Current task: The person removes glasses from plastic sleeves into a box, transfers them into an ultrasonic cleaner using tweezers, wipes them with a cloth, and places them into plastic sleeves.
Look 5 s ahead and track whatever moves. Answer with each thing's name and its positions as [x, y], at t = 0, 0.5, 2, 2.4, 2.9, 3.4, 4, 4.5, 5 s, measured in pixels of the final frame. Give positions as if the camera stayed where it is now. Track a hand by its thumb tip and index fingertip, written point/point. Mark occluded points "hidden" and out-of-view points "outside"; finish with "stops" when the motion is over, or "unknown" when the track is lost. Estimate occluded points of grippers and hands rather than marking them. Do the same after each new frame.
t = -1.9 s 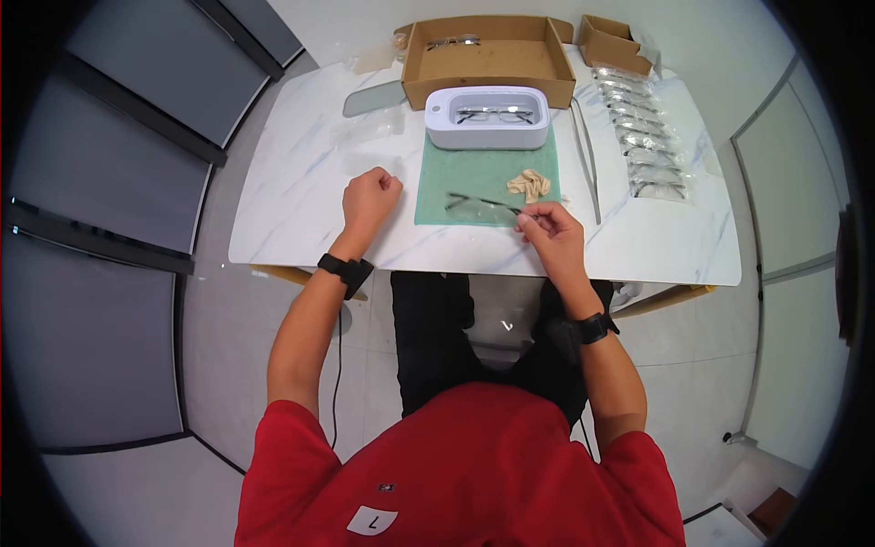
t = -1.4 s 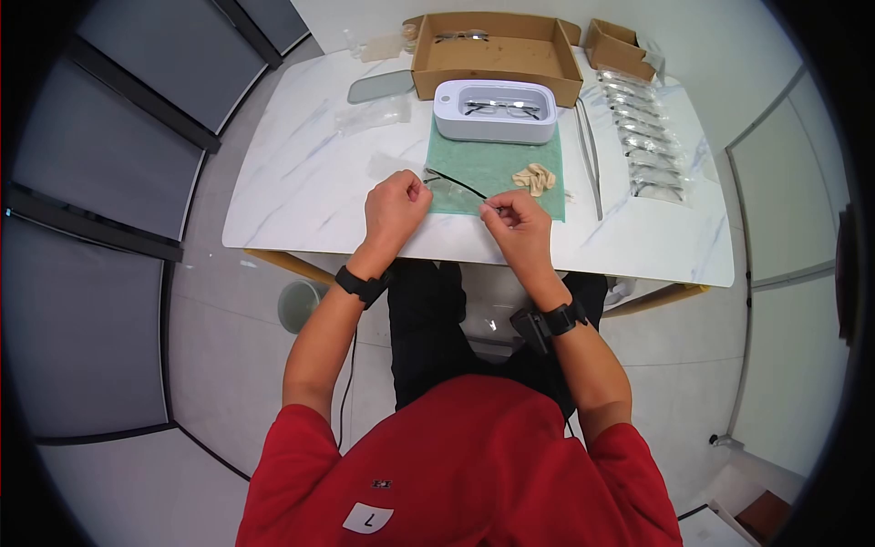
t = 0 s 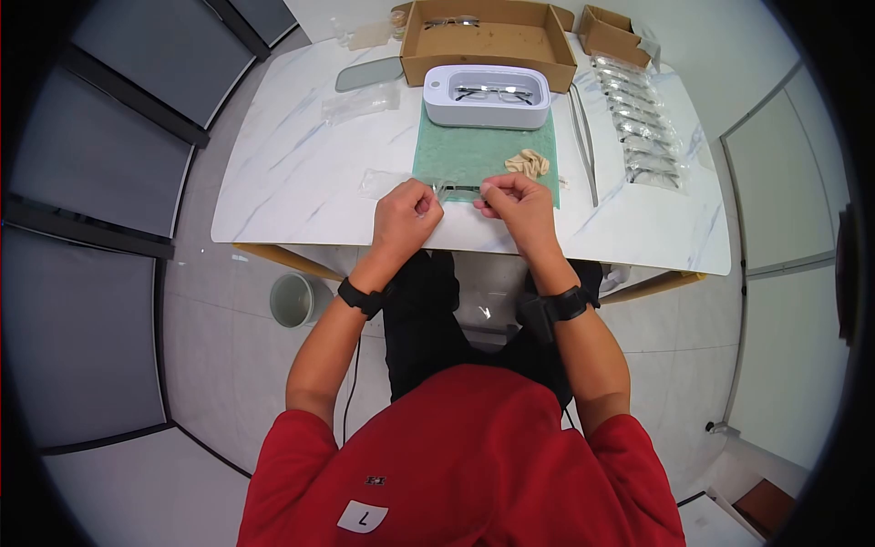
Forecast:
thin dark-framed glasses: [451, 191] [441, 200] [459, 200] [540, 204] [658, 189] stops
clear plastic sleeve: [399, 185] [411, 191] [459, 205] [542, 209] [659, 194] stops
long metal tweezers: [584, 144] [584, 144] [584, 144] [584, 144] [584, 144] [584, 144] [584, 144] [583, 131] [602, 108]
left hand: [433, 201]/[427, 202] [443, 205]/[435, 206] [411, 190]/[420, 189] [441, 195]/[443, 189] [425, 189]/[427, 191] [414, 181]/[415, 184] [423, 190]/[417, 193] stops
right hand: [484, 188]/[482, 186] [466, 208]/[468, 202] [497, 213]/[495, 184] [581, 206]/[576, 191] [689, 199]/[689, 191] [658, 191]/[668, 174] [530, 182]/[534, 164] [585, 157]/[594, 140] [629, 160]/[627, 133]

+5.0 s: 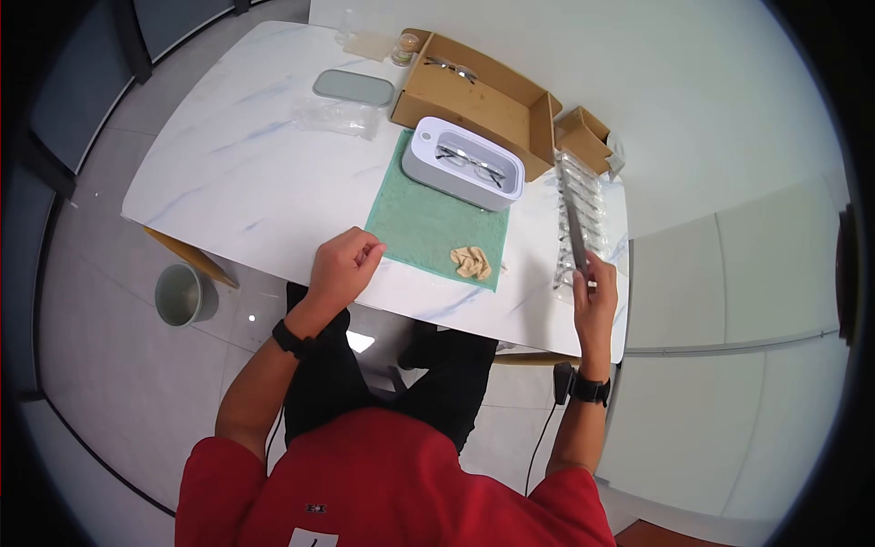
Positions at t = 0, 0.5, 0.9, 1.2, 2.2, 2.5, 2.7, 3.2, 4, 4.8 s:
thin dark-framed glasses: [470, 164] [472, 164] [486, 150] [487, 147] [412, 227] stops
thin dark-framed glasses: [450, 68] [450, 68] [450, 68] [450, 68] [450, 68] [450, 68] [450, 68] [450, 68] [450, 68] [474, 67]
long metal tweezers: [573, 223] [526, 203] [525, 189] [533, 191] [577, 241] [542, 233] [533, 231] [561, 154] [489, 84] [520, 96]
left hand: [381, 248]/[374, 248] [379, 248]/[373, 250] [380, 249]/[373, 250] [377, 246]/[371, 248] [363, 236]/[361, 226] [362, 236]/[362, 229] [364, 239]/[363, 231] [368, 240]/[365, 233] [369, 244]/[367, 239] [369, 244]/[366, 241]
right hand: [578, 274]/[586, 253] [557, 237]/[555, 217] [566, 239]/[565, 222] [572, 250]/[572, 231] [566, 267]/[578, 256] [536, 254]/[548, 246] [530, 254]/[542, 247] [571, 199]/[582, 184] [506, 98]/[505, 96] [554, 129]/[552, 120]

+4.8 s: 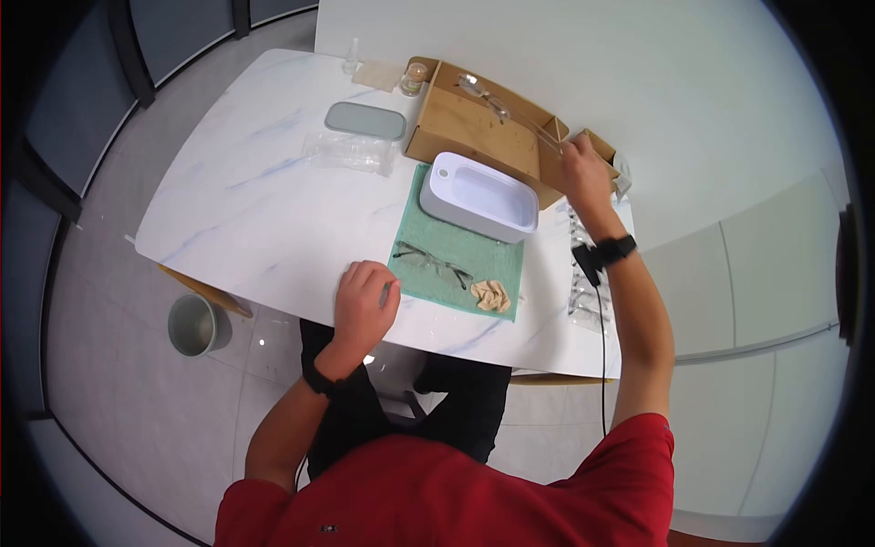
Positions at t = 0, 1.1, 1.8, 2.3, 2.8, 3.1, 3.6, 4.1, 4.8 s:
thin dark-framed glasses: [432, 264] [432, 264] [432, 264] [432, 264] [432, 264] [432, 264] [440, 267] [461, 270] [468, 275]
thin dark-framed glasses: [484, 97] [489, 200] stops
long metal tweezers: [533, 129] [579, 245] [547, 253] [550, 254] [550, 257] [547, 263] stops
crumpled beige cloth: [491, 294] [491, 294] [491, 294] [491, 294] [491, 294] [491, 294] [489, 295] [436, 292] [525, 265]
left hand: [394, 285]/[391, 283] [396, 285]/[394, 287] [427, 209]/[452, 182] [430, 200]/[447, 177] [429, 199]/[441, 178] [413, 254]/[428, 233] [414, 267]/[413, 262] [434, 286]/[433, 285] [449, 299]/[450, 299]
right hand: [567, 161]/[564, 151] [575, 277]/[584, 268] [550, 272]/[556, 272] [563, 275]/[558, 276] [567, 275]/[559, 277] [567, 274]/[558, 277] [515, 305]/[526, 288] [470, 309]/[477, 299] [528, 277]/[536, 271]

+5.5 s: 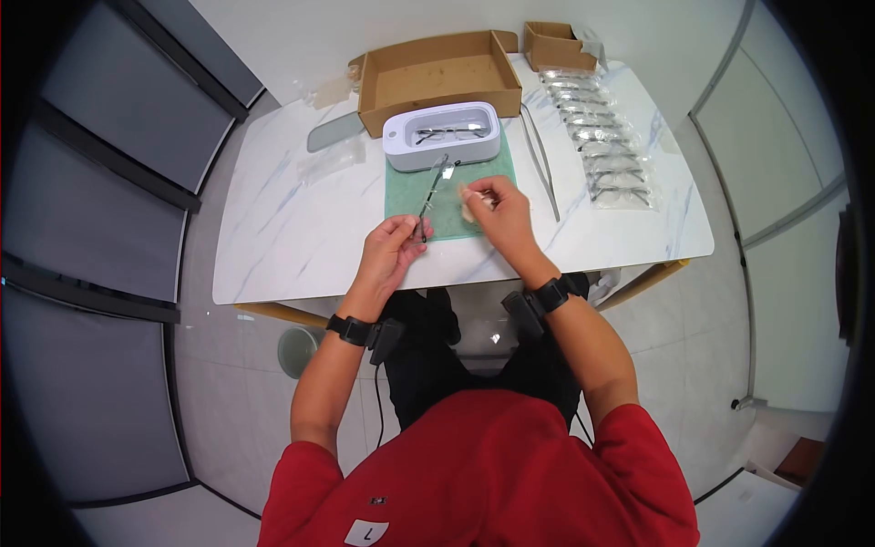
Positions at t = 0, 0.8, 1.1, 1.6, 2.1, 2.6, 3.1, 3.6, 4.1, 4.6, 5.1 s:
thin dark-framed glasses: [432, 197] [437, 218] [438, 226] [445, 231] [447, 236] [445, 235] [436, 217] [389, 211] [394, 222] [394, 225] [414, 231]
clear plastic sleeve: [331, 161] [331, 161] [331, 161] [331, 161] [328, 159] [327, 154] [333, 196] [330, 208] [347, 215] [383, 227] [414, 236]
left hand: [410, 220]/[417, 221] [408, 237]/[413, 238] [410, 244]/[415, 243] [383, 218]/[386, 217] [351, 145]/[340, 150] [357, 153]/[349, 159] [352, 192]/[351, 195] [356, 209]/[357, 207] [374, 219]/[374, 214] [407, 242]/[408, 233] [367, 230]/[359, 218]
right hand: [466, 198]/[470, 194] [483, 200]/[488, 177] [466, 210]/[465, 191] [479, 215]/[474, 212] [483, 220]/[478, 216] [482, 219]/[479, 214] [473, 215]/[471, 210] [419, 227]/[421, 219] [409, 234]/[412, 228] [415, 235]/[422, 224] [453, 228]/[448, 219]

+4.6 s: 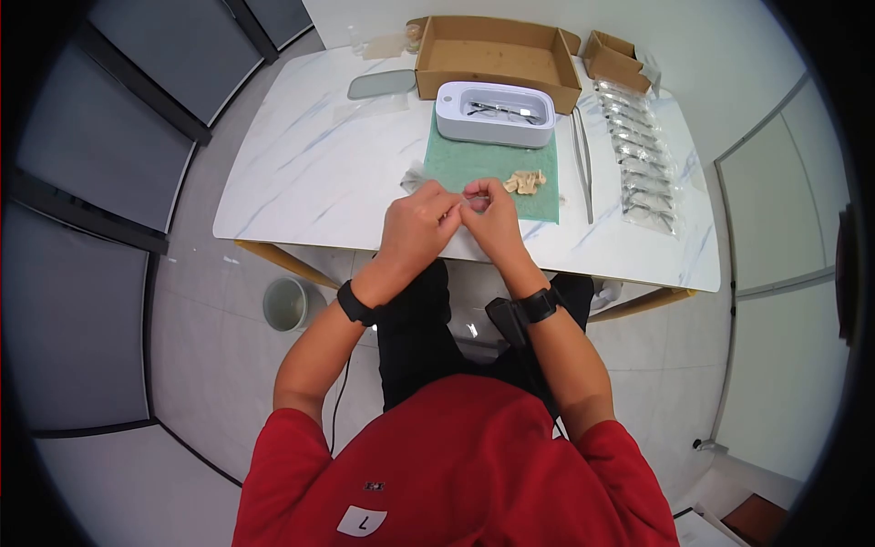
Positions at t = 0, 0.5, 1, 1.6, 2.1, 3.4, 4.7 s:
thin dark-framed glasses: [435, 189] [456, 198] [499, 220] [651, 236] stops
clear plastic sleeve: [429, 186] [460, 202] [501, 225] [653, 240] stops
long metal tweezers: [582, 164] [582, 164] [582, 164] [582, 164] [582, 164] [582, 157] [539, 121]
left hand: [452, 207]/[455, 199] [411, 186]/[401, 173] [459, 214]/[459, 204] [479, 226]/[481, 220] [459, 214]/[460, 208] [423, 208]/[421, 207] [422, 207]/[420, 208]
right hand: [456, 203]/[465, 193] [501, 204]/[496, 194] [528, 224]/[526, 204] [678, 240]/[681, 229] [665, 231]/[678, 219] [576, 180]/[590, 163] [591, 143]/[581, 127]

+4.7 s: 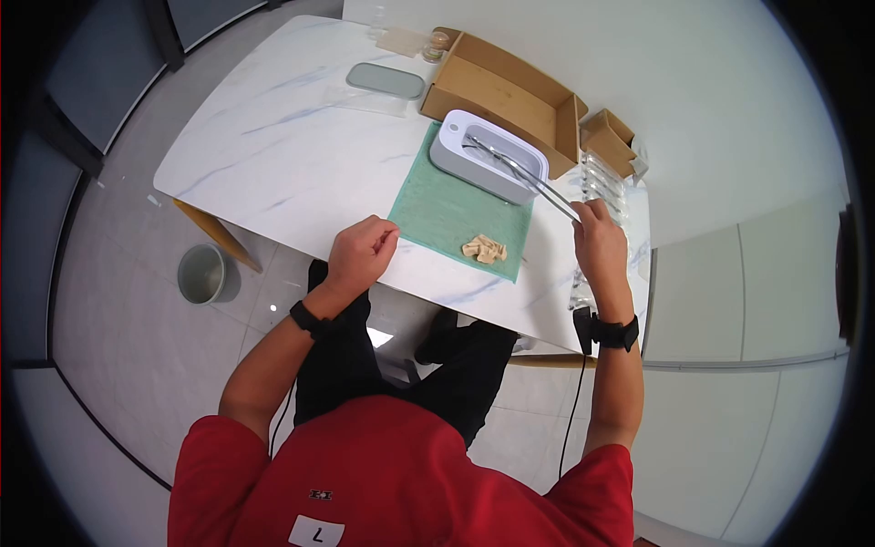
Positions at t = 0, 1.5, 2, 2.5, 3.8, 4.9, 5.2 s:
thin dark-framed glasses: [498, 159] [444, 212] [434, 213] stops
long metal tweezers: [539, 186] [498, 236] [590, 247] [563, 235] [563, 245] stops
left hand: [395, 234]/[393, 234] [411, 188]/[412, 186] [406, 197]/[405, 194] [410, 204]/[407, 199] [407, 208]/[407, 201] stops
right hand: [579, 225]/[576, 208] [548, 279]/[545, 260] [581, 275]/[592, 260] [556, 260]/[568, 247] [480, 249]/[482, 239] stops

